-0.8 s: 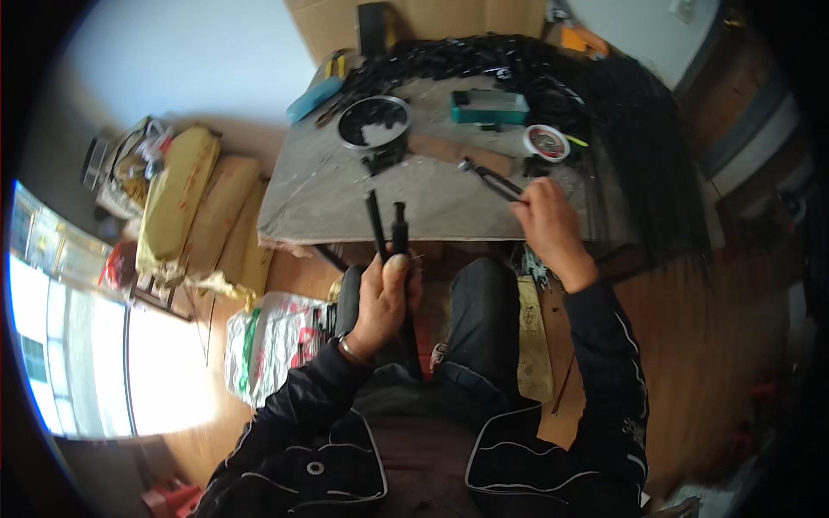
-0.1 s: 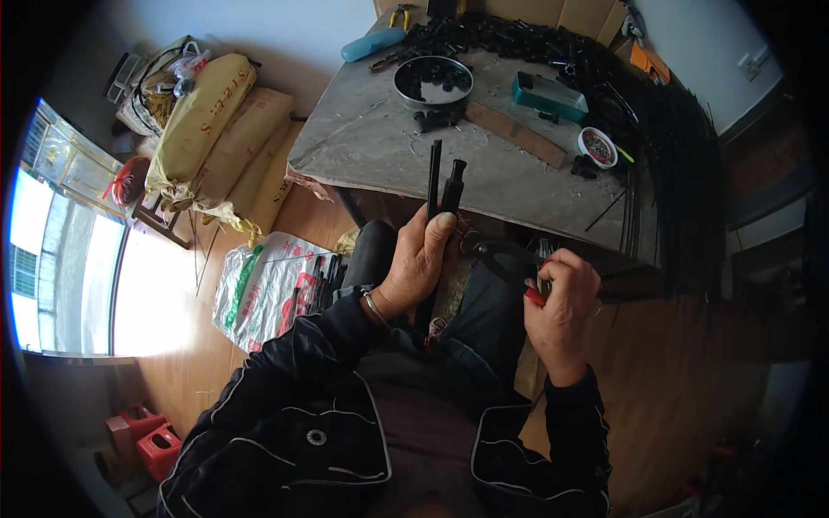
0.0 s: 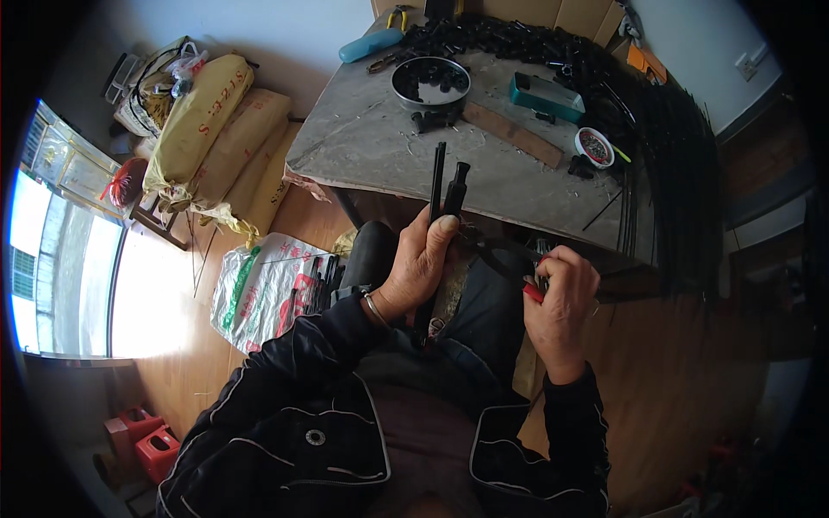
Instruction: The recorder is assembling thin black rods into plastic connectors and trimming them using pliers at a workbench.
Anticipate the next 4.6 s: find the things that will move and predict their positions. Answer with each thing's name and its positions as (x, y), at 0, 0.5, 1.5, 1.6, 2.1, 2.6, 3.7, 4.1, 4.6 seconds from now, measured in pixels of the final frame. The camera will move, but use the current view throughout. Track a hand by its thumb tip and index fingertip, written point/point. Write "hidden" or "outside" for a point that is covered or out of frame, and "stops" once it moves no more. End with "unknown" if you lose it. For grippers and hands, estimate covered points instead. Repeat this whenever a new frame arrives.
black rod bundle with plastic connector: (443, 214) (452, 220) (448, 219) (456, 223) (465, 226) (465, 223) (455, 223) (450, 224) (446, 226)
red-handled pliers: (509, 268) (496, 316) (495, 308) (491, 315) (498, 312) (511, 307) (517, 288) (496, 312) (501, 299)
left hand: (448, 214)/(456, 225) (457, 219)/(465, 227) (448, 213)/(461, 240) (454, 218)/(468, 241) (460, 218)/(482, 252) (466, 216)/(485, 251) (490, 226)/(486, 234) (474, 226)/(473, 239) (454, 230)/(468, 248)
right hand: (538, 280)/(546, 270) (501, 353)/(485, 341) (493, 344)/(483, 334) (494, 352)/(473, 355) (480, 344)/(474, 351) (511, 340)/(507, 351) (527, 315)/(540, 299) (503, 356)/(492, 338) (503, 350)/(500, 328)

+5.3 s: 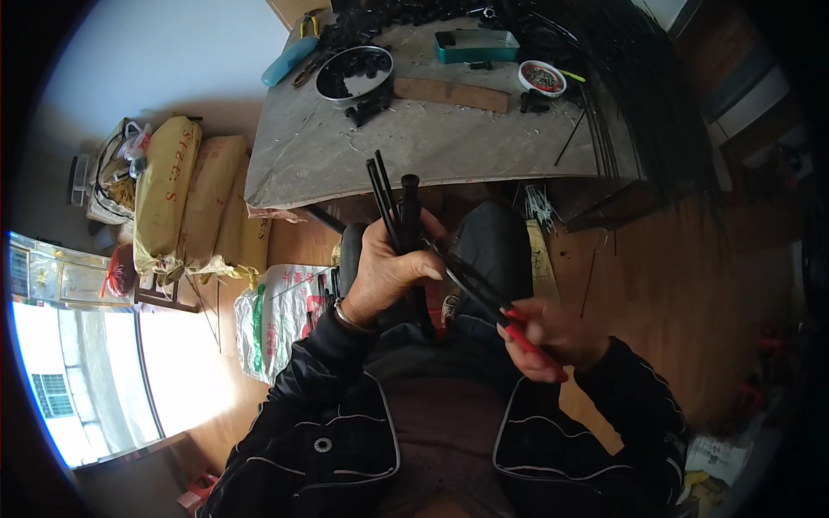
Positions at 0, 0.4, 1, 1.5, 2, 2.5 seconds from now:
black rod bundle with plastic connector: (402, 229) (407, 231) (404, 226) (418, 218) (411, 205) (417, 202)
red-handled pliers: (488, 302) (499, 284) (492, 284) (490, 296) (486, 284) (489, 280)
left hand: (451, 265)/(437, 235) (458, 270)/(442, 235) (395, 237)/(442, 235) (417, 212)/(452, 241) (412, 196)/(452, 235) (408, 194)/(454, 240)
right hand: (540, 329)/(515, 338) (533, 304)/(517, 302) (515, 318)/(502, 316) (507, 361)/(494, 337) (484, 318)/(473, 311) (490, 311)/(485, 329)

